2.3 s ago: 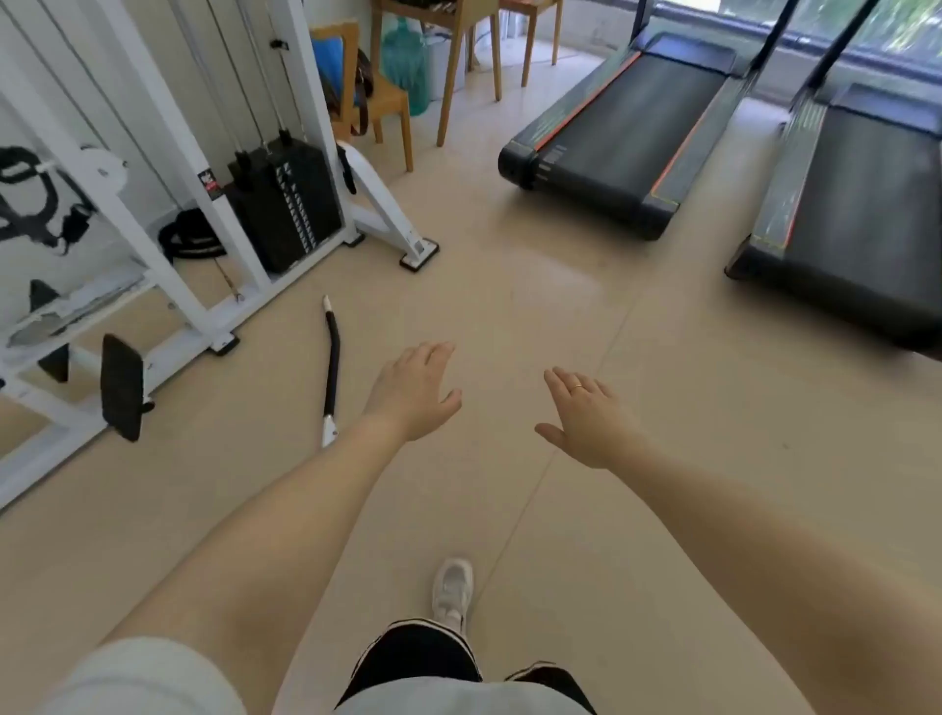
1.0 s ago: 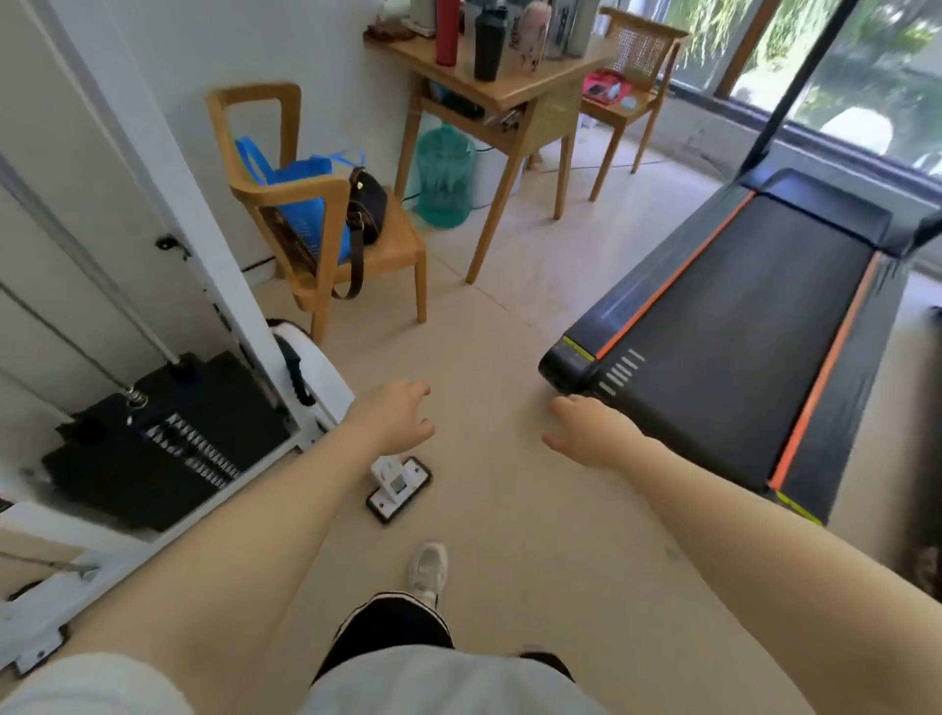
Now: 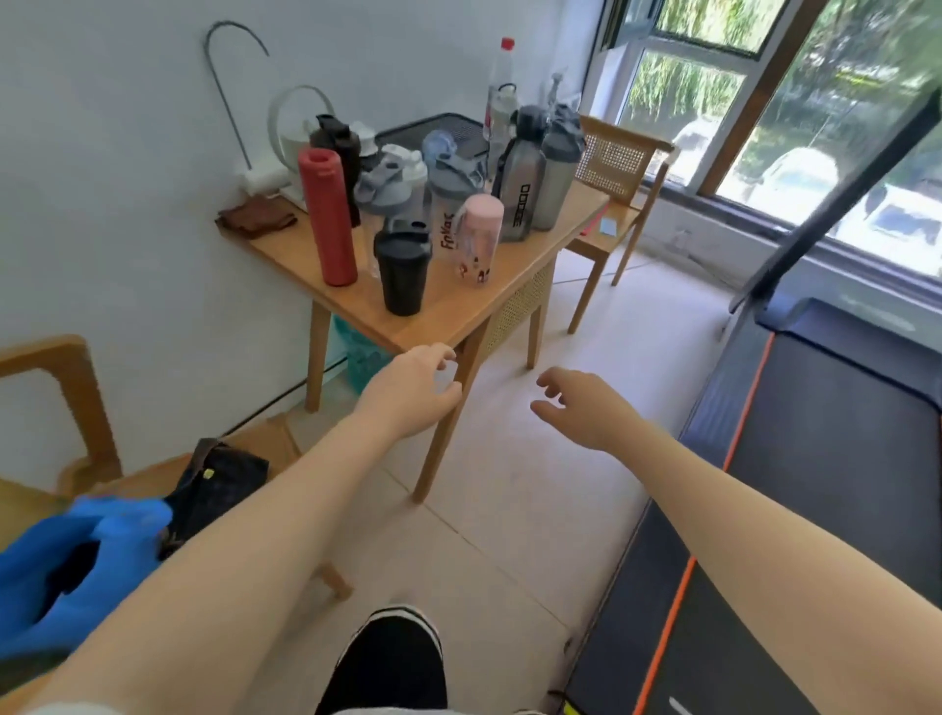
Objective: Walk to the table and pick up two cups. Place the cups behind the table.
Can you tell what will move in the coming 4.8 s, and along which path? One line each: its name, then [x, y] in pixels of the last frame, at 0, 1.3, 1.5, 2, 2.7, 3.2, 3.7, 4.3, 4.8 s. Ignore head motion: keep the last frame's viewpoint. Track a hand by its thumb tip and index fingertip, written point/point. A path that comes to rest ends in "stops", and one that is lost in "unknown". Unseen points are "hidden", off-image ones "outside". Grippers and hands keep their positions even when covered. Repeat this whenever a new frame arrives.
smoky DODGE water bottle: [520, 177] [520, 177] [514, 180] [511, 186] outside outside [258, 170] [258, 193] [253, 193]
frosted gray shaker: [556, 174] [556, 174] [553, 175] [547, 173] [530, 13] [357, 32] [321, 152] [318, 165] [296, 160]
left hand: [466, 366]/[460, 334] [540, 133]/[511, 114] [547, 163]/[511, 137] [541, 170]/[512, 146] outside outside [274, 146]/[231, 127] [267, 175]/[235, 153] [263, 175]/[231, 148]
right hand: [531, 390]/[538, 372] [576, 104]/[565, 95] [571, 154]/[563, 126] [559, 161]/[558, 128] outside outside [318, 144]/[290, 92] [322, 169]/[297, 135] [311, 170]/[285, 125]

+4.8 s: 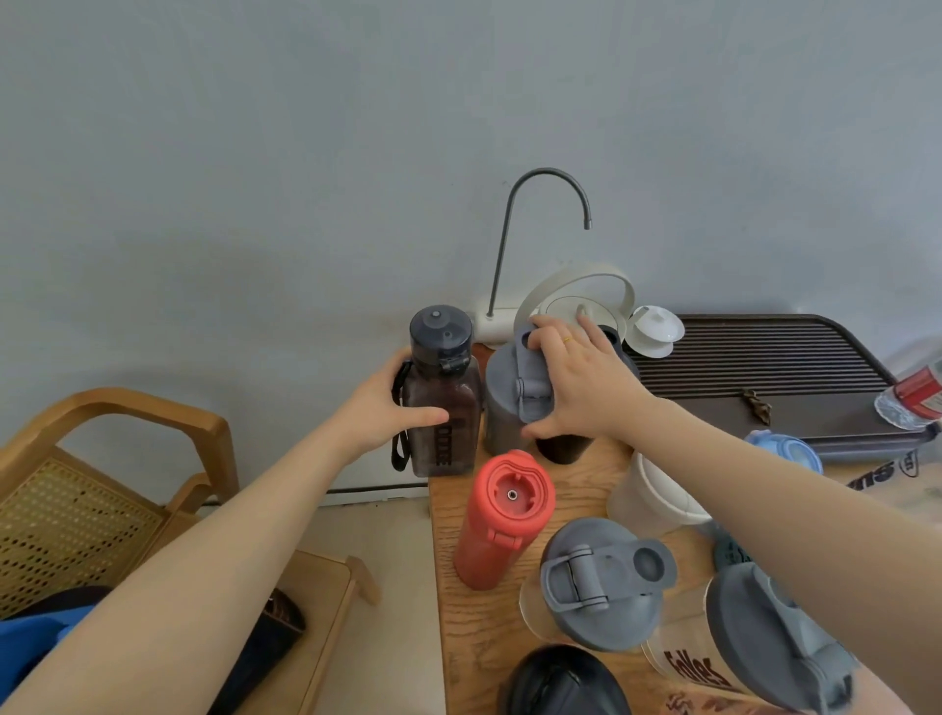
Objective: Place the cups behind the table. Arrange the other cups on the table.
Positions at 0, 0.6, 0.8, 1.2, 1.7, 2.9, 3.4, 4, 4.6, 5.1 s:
smoky DODGE water bottle: [442, 394] [446, 394] [455, 390] [462, 384] [457, 375] [478, 379] [477, 379] [476, 363] stops
frosted gray shaker: [517, 392] [529, 387] [529, 387] [537, 389] [527, 390] [544, 391] [554, 374] stops
tall black shaker: [567, 439] [582, 397] [590, 401] [645, 390] stops
red bottle: [500, 519] [500, 519] [500, 519] [500, 519] [500, 519] [500, 519] [500, 519] [511, 533] [545, 622] [551, 621]
clear shaker with gray lid and red print: [596, 587] [596, 587] [596, 587] [596, 587] [596, 587] [596, 587] [596, 587] [598, 582] [582, 539] [599, 534]
left hand: [448, 412]/[435, 352] [452, 418]/[432, 357] [462, 413]/[434, 354] [468, 404]/[439, 347] [462, 396]/[437, 339] [480, 403]/[458, 346] [480, 403]/[424, 342] [546, 557]/[495, 467] [593, 675]/[540, 571] [625, 523]/[590, 453]
right hand: [521, 434]/[532, 344] [573, 426]/[581, 348] [591, 425]/[602, 370] [514, 382]/[545, 279] [524, 405]/[517, 340] [523, 402]/[527, 306] [555, 408]/[564, 308] [639, 644]/[584, 521] [614, 577]/[555, 466] [668, 513]/[672, 434]

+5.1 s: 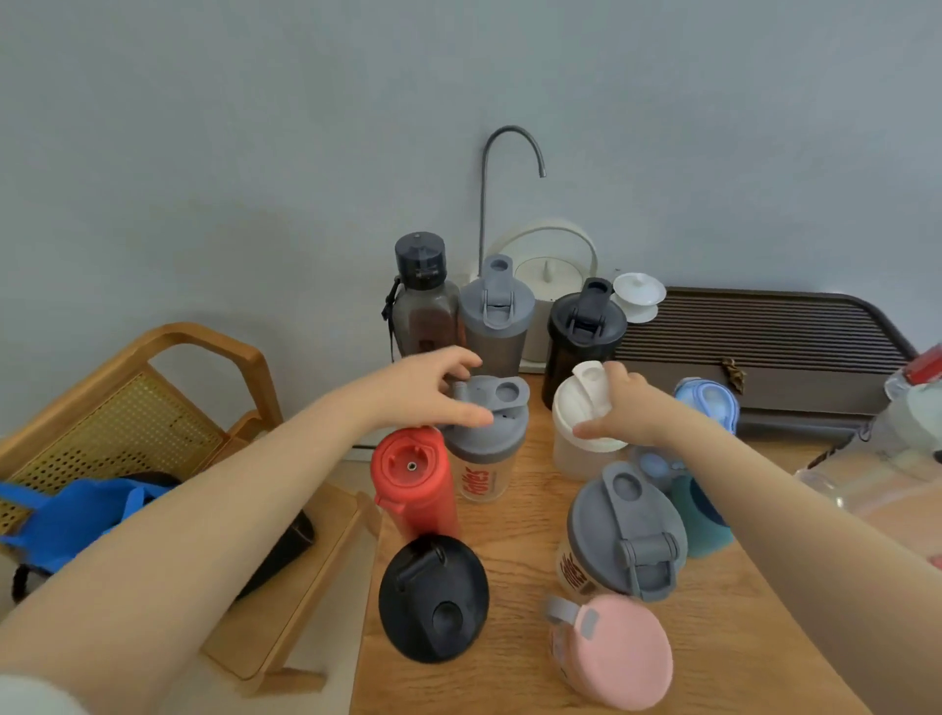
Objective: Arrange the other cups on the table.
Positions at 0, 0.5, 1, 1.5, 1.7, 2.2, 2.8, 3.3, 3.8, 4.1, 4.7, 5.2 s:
clear shaker with gray lid and red print: [486, 432] [461, 401] [398, 387] [400, 377] [410, 375] stops
white-lidded shaker: [586, 417] [532, 423] [470, 400] [467, 408] [473, 404] [488, 389] [488, 389] [497, 391] [492, 395] [493, 404] [564, 393] [566, 397]
clear shaker with gray lid and black print: [621, 534] [621, 534] [621, 534] [621, 534] [621, 534] [621, 534] [610, 517] [603, 477] [590, 427] [575, 425] [560, 480] [534, 461]
left hand: [492, 414]/[489, 365] [465, 430]/[460, 363] [421, 352]/[373, 353] [413, 412]/[421, 316] [428, 402]/[423, 314] [424, 364]/[414, 300] [600, 566]/[602, 462] [538, 465]/[531, 405] [488, 407]/[503, 352] [496, 409]/[506, 352] [528, 397]/[564, 362] [553, 477]/[549, 365]
right hand: [571, 435]/[600, 373] [509, 440]/[536, 376] [441, 421]/[496, 368] [475, 441]/[455, 362] [483, 421]/[467, 353] [500, 376]/[497, 331] [635, 497]/[615, 438] [581, 502]/[585, 387] [595, 444]/[589, 362] [585, 449]/[560, 367] [559, 515]/[536, 422] [571, 392]/[575, 347]

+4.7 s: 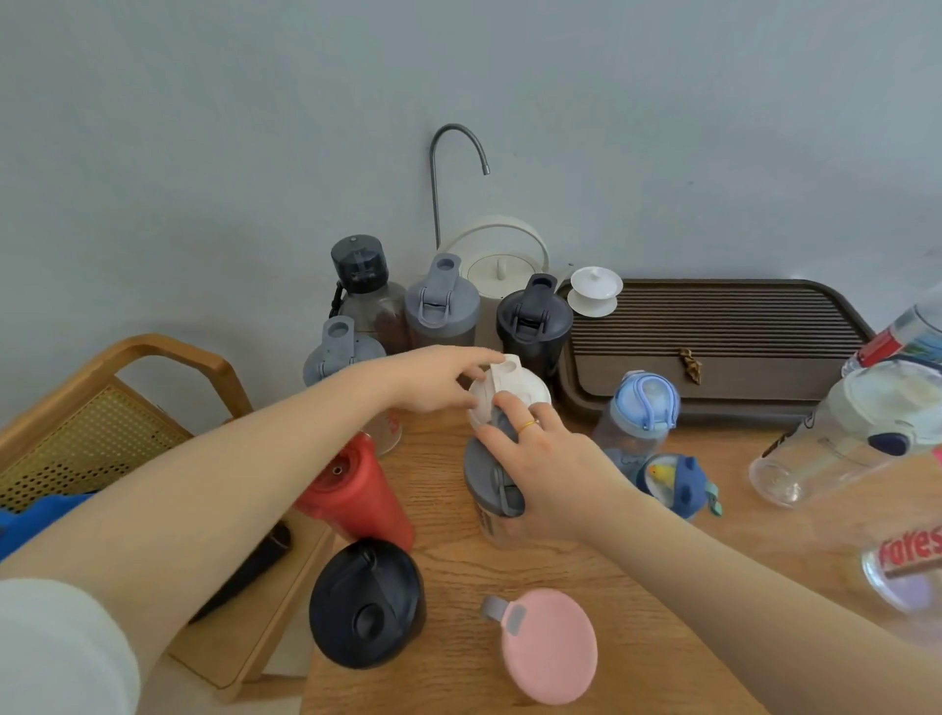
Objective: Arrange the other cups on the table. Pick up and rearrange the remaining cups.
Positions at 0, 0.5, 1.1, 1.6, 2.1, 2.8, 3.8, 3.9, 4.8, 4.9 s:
clear shaker with gray lid and red print: [346, 369] [346, 369] [346, 369] [346, 369] [346, 377] [367, 375] [376, 369] stops
white-lidded shaker: [511, 391] [507, 395] [515, 423] [512, 418] [518, 411] [525, 392] [515, 404] [517, 403] [534, 391] [534, 391]
clear shaker with gray lid and black print: [500, 479] [471, 461] [463, 438] [457, 404] [443, 399] [436, 383] [450, 386] [450, 386] [450, 371] [450, 371]
clear shaker with gray lid and red Foyes logo: [908, 560] [908, 560] [908, 560] [908, 560] [908, 560] [908, 560] [908, 560] [908, 560] [908, 560] outside
left hand: [466, 397]/[504, 360] [482, 478]/[483, 364] [461, 469]/[471, 370] [466, 422]/[466, 342] [350, 381]/[317, 324] [365, 406]/[348, 331] [438, 404]/[474, 354] [441, 399]/[473, 349] [927, 458]/[890, 330] outside/[919, 333]
right hand: [493, 515]/[470, 422] [502, 390]/[511, 345] [528, 446]/[499, 376] [509, 454]/[503, 376] [529, 430]/[495, 361] [447, 436]/[435, 368] [518, 435]/[536, 359] [514, 432]/[535, 356] outside outside

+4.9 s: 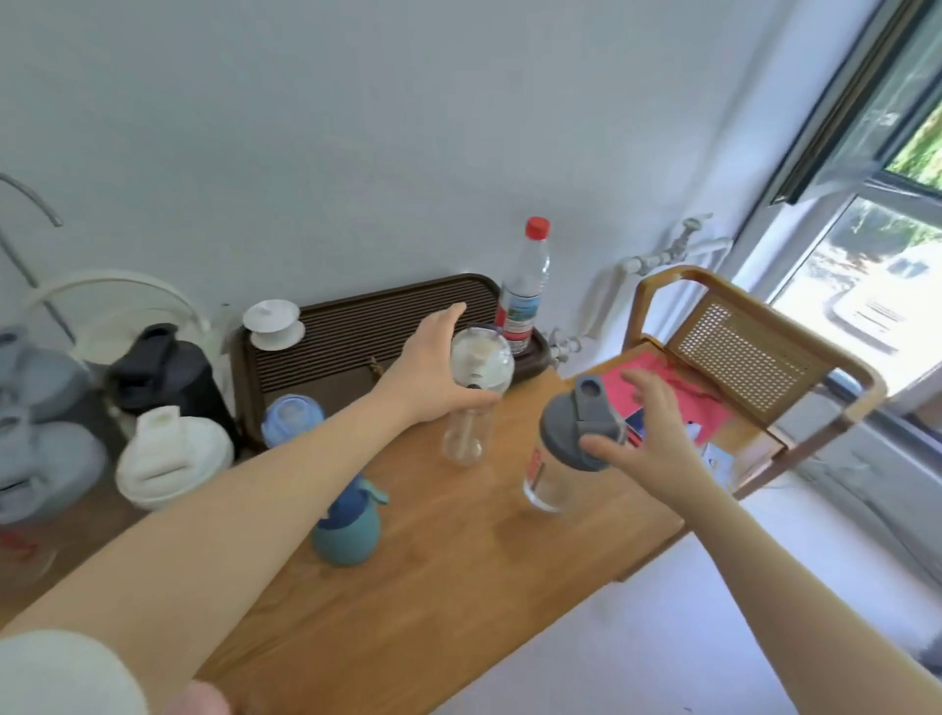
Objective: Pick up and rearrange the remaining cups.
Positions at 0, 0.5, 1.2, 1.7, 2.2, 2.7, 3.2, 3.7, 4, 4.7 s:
red bottle: outside outside outside outside outside outside [50, 622] [4, 662] outside outside
clear straw bottle with white lid: [475, 388] [476, 391] [41, 392] outside outside outside outside outside outside outside
clear shaker with gray lid and red Foyes logo: [571, 442] [557, 444] [287, 398] outside outside stops
left hand: [498, 400]/[463, 303] [506, 406]/[490, 333] outside unknown
right hand: [577, 438]/[612, 377] [550, 463]/[569, 366] [255, 390]/[241, 265] outside outside outside outside outside outside outside

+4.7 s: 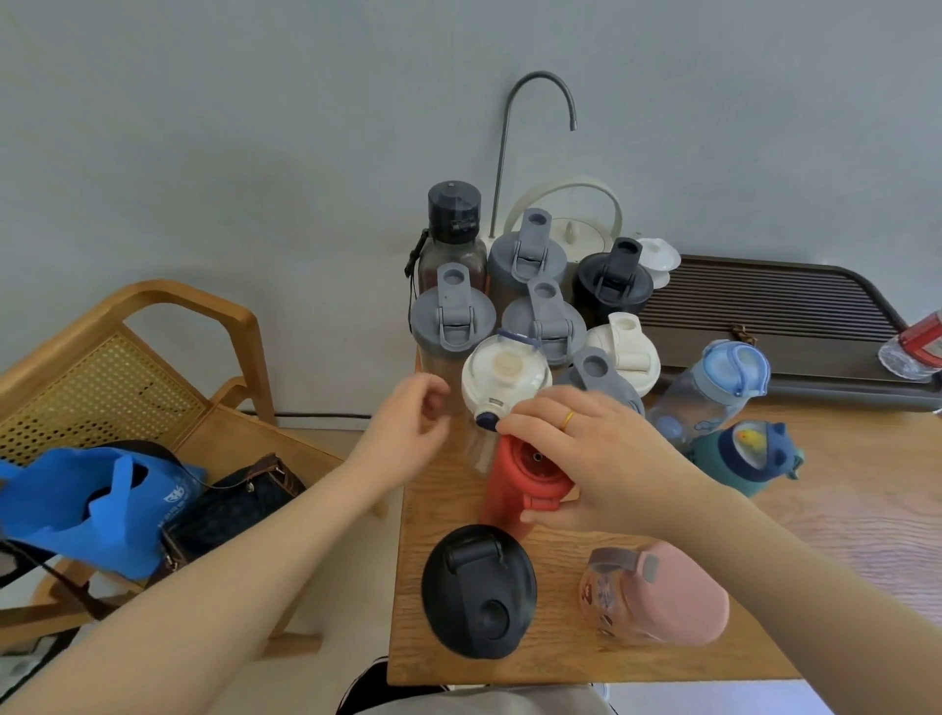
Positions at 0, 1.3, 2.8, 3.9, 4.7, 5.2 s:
red bottle: [527, 476] [533, 492] [538, 504] [449, 391] stops
clear straw bottle with white lid: [503, 386] [503, 386] [508, 384] [523, 405] [522, 395] [522, 395]
clear shaker with gray lid and red Foyes logo: [601, 380] [601, 380] [601, 380] [601, 380] [601, 380] [637, 449]
short black shaker: [478, 591] [497, 581] [657, 570] stops
left hand: [454, 421]/[458, 394] [563, 640]/[487, 515] [575, 515]/[538, 437] [457, 439]/[439, 359] [452, 441]/[430, 354] [575, 480]/[612, 416]
right hand: [521, 518]/[498, 424] [636, 510]/[604, 411] [504, 398]/[482, 332] [511, 457]/[540, 309] [545, 438]/[577, 303] [601, 457]/[649, 381]

